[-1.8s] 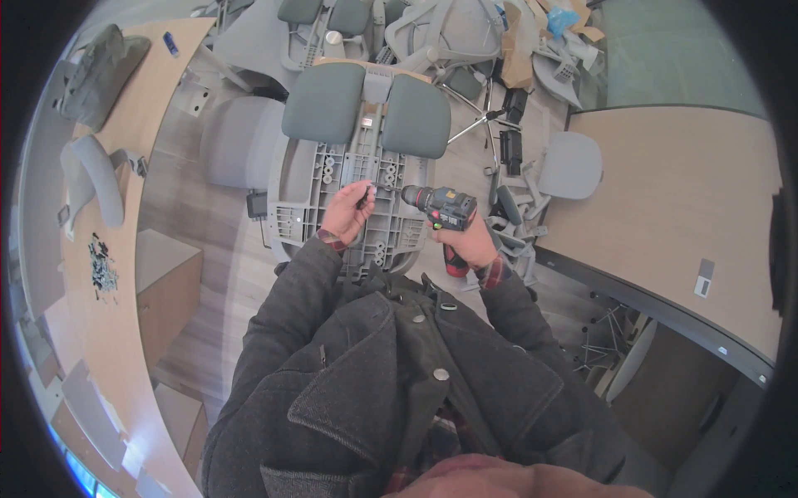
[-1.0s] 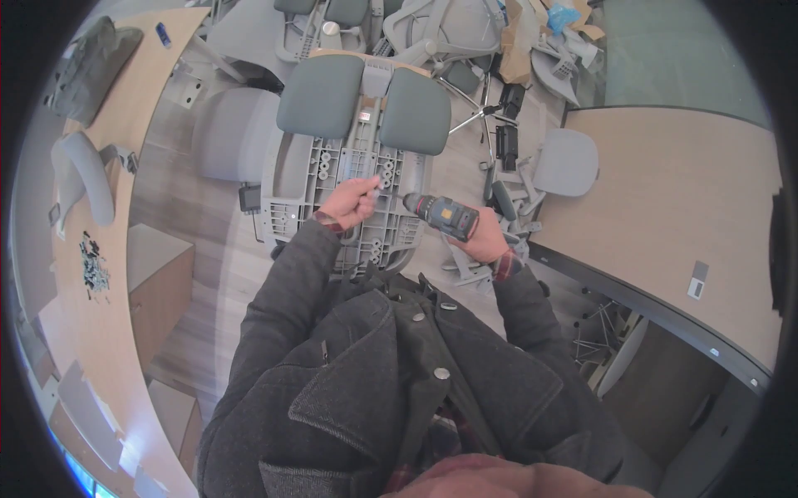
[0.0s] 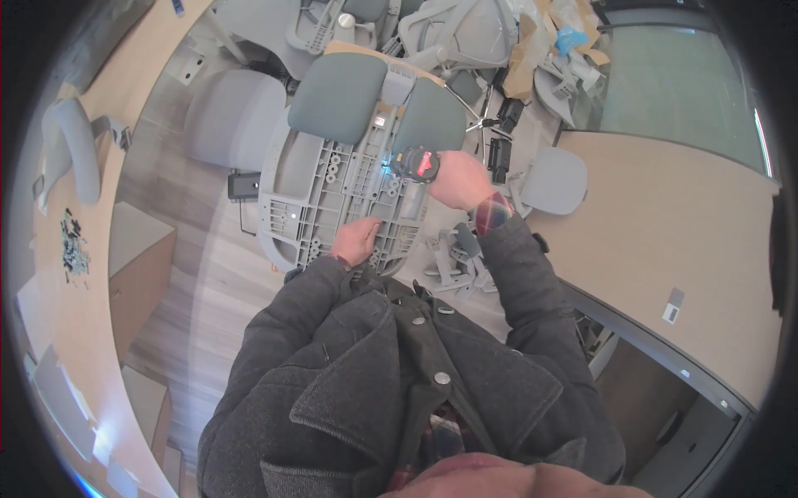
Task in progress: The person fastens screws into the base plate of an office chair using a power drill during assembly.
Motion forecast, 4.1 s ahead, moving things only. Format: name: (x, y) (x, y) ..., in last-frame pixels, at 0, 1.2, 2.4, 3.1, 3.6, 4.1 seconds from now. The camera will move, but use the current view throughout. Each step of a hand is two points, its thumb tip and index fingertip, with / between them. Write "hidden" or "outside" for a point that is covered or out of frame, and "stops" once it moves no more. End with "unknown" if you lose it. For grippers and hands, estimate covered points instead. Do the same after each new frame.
black and red cordless drill: (416, 166) (421, 169) (439, 215) (412, 207) (398, 172) (385, 165)
black screw: hidden hidden (363, 186) (366, 168) (352, 158) (344, 158)
left hand: (376, 227)/(379, 222) (378, 228)/(378, 228) (355, 187)/(363, 182) (357, 166)/(367, 168) (354, 163)/(359, 165) (361, 199)/(371, 188)
right hand: (438, 181)/(442, 188) (441, 184)/(445, 186) (426, 240)/(427, 229) (417, 220)/(412, 202) (407, 192)/(418, 189) (405, 180)/(406, 182)

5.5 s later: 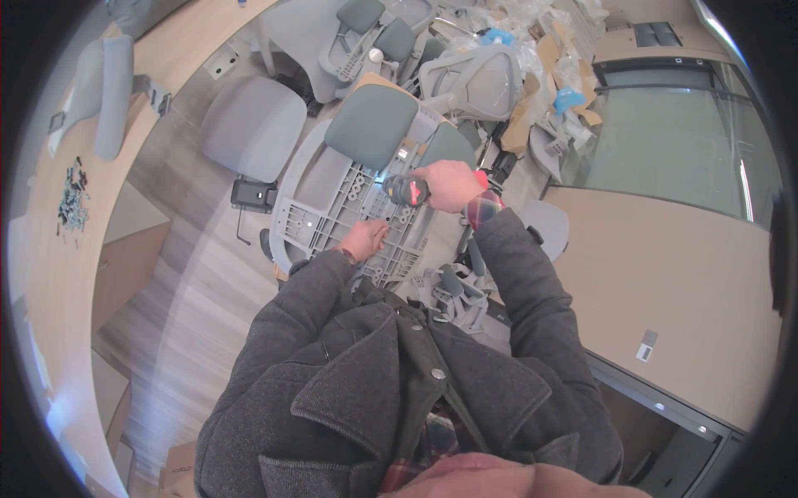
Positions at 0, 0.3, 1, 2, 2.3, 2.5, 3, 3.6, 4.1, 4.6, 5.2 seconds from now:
black and red cordless drill: (408, 190) (448, 164) (445, 242) (420, 213) (404, 224) (402, 212) (397, 215) (394, 217) (452, 178) (391, 233) (370, 234)
black screw: hidden (382, 218) (375, 217) (376, 207) (368, 208) (363, 204) (363, 205) hidden hidden hidden hidden
left hand: (385, 229)/(384, 238) (387, 224)/(384, 229) (366, 206)/(387, 210) (374, 205)/(383, 203) (371, 204)/(377, 205) (365, 209)/(388, 211) (396, 268)/(395, 238) (399, 274)/(396, 239) (391, 277)/(397, 239) (327, 259)/(325, 245) (360, 282)/(359, 278)
right hand: (439, 194)/(416, 181) (453, 199)/(449, 189) (434, 268)/(432, 248) (425, 239)/(427, 228) (420, 228)/(413, 218) (417, 229)/(416, 223) (415, 227)/(410, 225) (418, 223)/(408, 220) (435, 206)/(440, 197) (403, 251)/(408, 218) (399, 265)/(416, 241)

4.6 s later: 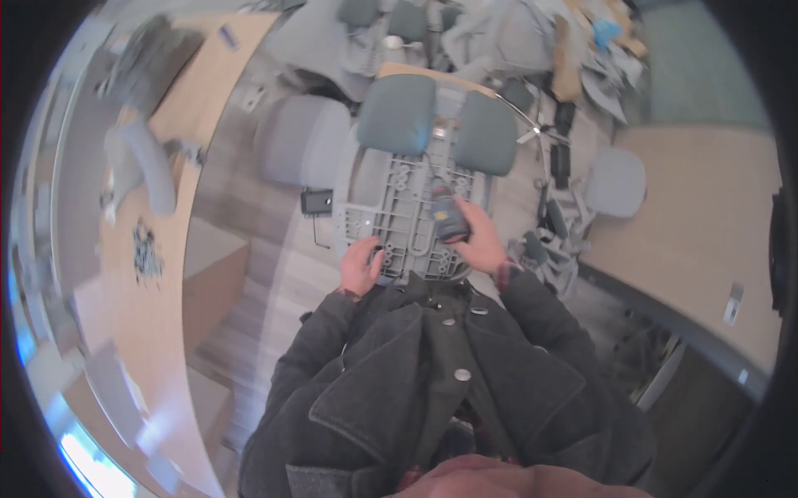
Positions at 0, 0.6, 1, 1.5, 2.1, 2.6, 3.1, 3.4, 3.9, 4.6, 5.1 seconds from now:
black and red cordless drill: (448, 219) (427, 222) stops
gray T-shaped chair armrest: hidden (515, 284) (515, 284) (520, 283) (506, 316) (525, 338) (538, 346) (542, 346) (540, 340) (553, 330) (552, 337)
left hand: (389, 254)/(386, 241) (424, 272)/(423, 268) (467, 294)/(463, 289) (468, 304)/(464, 305) (486, 299)/(477, 299) (509, 320)/(500, 318) (550, 344)/(540, 341) (538, 322)/(534, 332) (543, 322)/(533, 328) (564, 320)/(554, 327) (572, 315)/(565, 322)
right hand: (459, 237)/(460, 202) (462, 250)/(475, 223) (515, 285)/(522, 281) (509, 276)/(513, 270) (507, 314)/(511, 309) (523, 339)/(528, 340) (529, 350)/(534, 350) (541, 344)/(541, 345) (532, 346)/(535, 342) (542, 341)/(545, 337) (550, 344)/(554, 341)

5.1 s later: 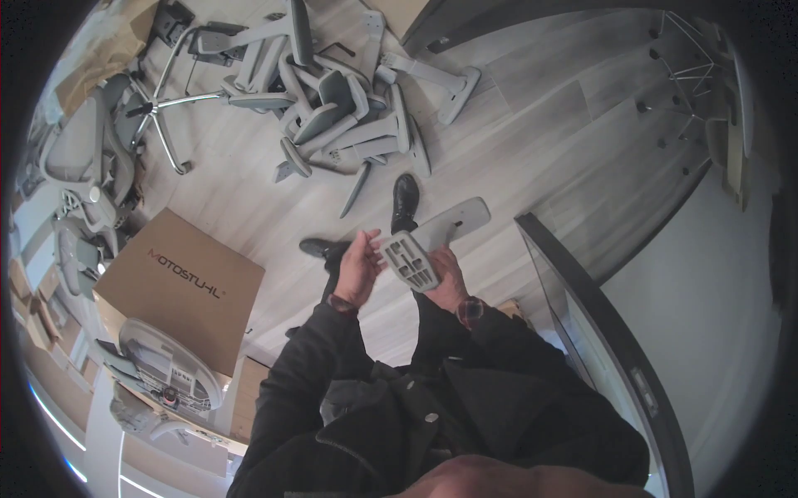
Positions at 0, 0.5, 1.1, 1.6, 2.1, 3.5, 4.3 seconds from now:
gray T-shaped chair armrest: (429, 242) (442, 245) (443, 252) (453, 256) (444, 249) (189, 394) (164, 399)
gray T-shaped chair armrest: (379, 146) (379, 146) (379, 146) (375, 148) (400, 164) (235, 480) (209, 464)
left hand: (359, 234)/(384, 235) (366, 195)/(367, 203) (360, 196)/(353, 196) (352, 169)/(350, 150) (383, 179)/(379, 164) (251, 485)/(246, 477) (224, 476)/(223, 469)
right hand: (410, 281)/(418, 267) (433, 271)/(434, 267) (433, 275)/(435, 269) (430, 279)/(449, 266) (419, 276)/(436, 259) (224, 429)/(220, 433) (164, 421)/(165, 423)

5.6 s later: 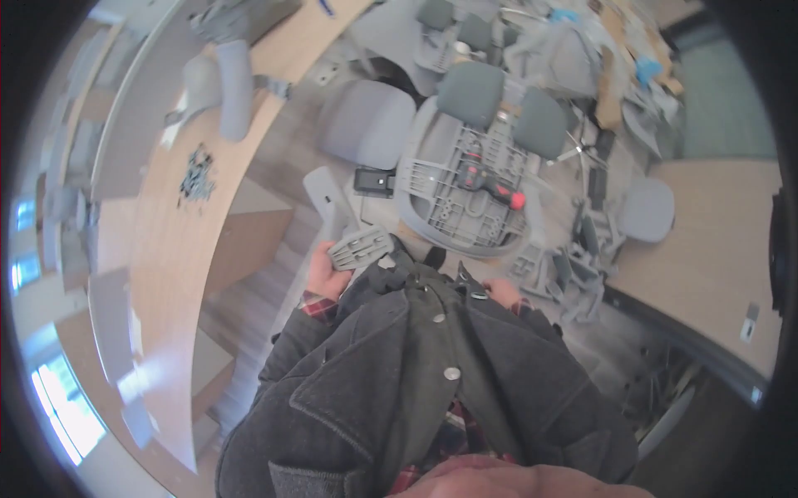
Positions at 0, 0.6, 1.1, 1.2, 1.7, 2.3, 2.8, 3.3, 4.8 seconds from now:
gray T-shaped chair armrest: (337, 230) (280, 258) (234, 277) (225, 281) (239, 268) (253, 247) (241, 255) (267, 225) (401, 168)
handful of silver screws: hidden hidden (209, 186) (209, 186) (208, 181) (228, 171) (214, 169) (276, 186) (432, 183)
left hand: (337, 244)/(349, 242) (293, 275)/(271, 250) (239, 287)/(232, 282) (232, 288)/(228, 285) (243, 279)/(242, 272) (257, 262)/(252, 247) (244, 265)/(245, 258) (271, 245)/(268, 222) (394, 185)/(409, 163)
right hand: (476, 306)/(475, 308) (283, 251)/(290, 242) (207, 205)/(211, 189) (207, 200)/(208, 186) (215, 184)/(214, 182) (224, 165)/(224, 168) (210, 150)/(209, 169) (272, 178)/(274, 180) (426, 182)/(426, 182)

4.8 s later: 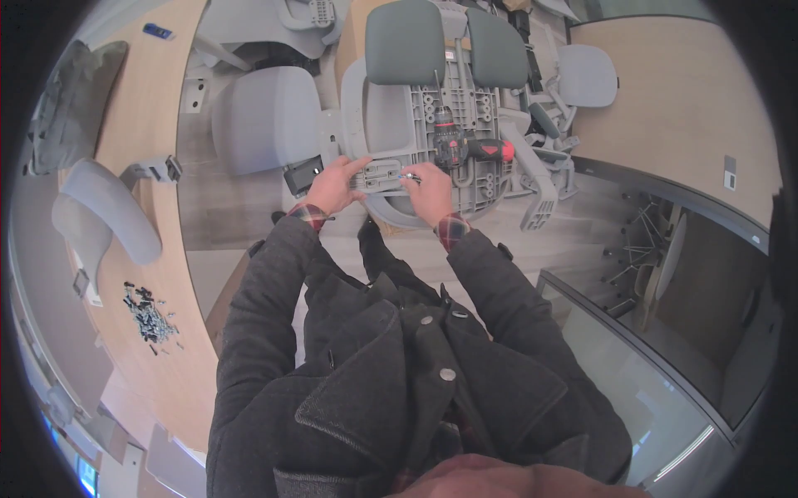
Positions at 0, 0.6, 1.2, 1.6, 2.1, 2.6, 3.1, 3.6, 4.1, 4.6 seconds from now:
gray T-shaped chair armrest: (362, 172) (354, 173) (356, 174) (356, 174) (346, 176) stops
handful of silver screws: (413, 178) (398, 174) (411, 179) (397, 176) (380, 168) (375, 169) (375, 170) (380, 167) (382, 181) (381, 189)
right hand: (404, 179)/(402, 178) (391, 178)/(392, 175) (406, 165)/(403, 158) (392, 165)/(386, 172) (374, 173)/(377, 170) (377, 170)/(376, 171) (377, 172)/(377, 174) (378, 170)/(374, 172) (383, 183)/(376, 179) (380, 186)/(379, 189)

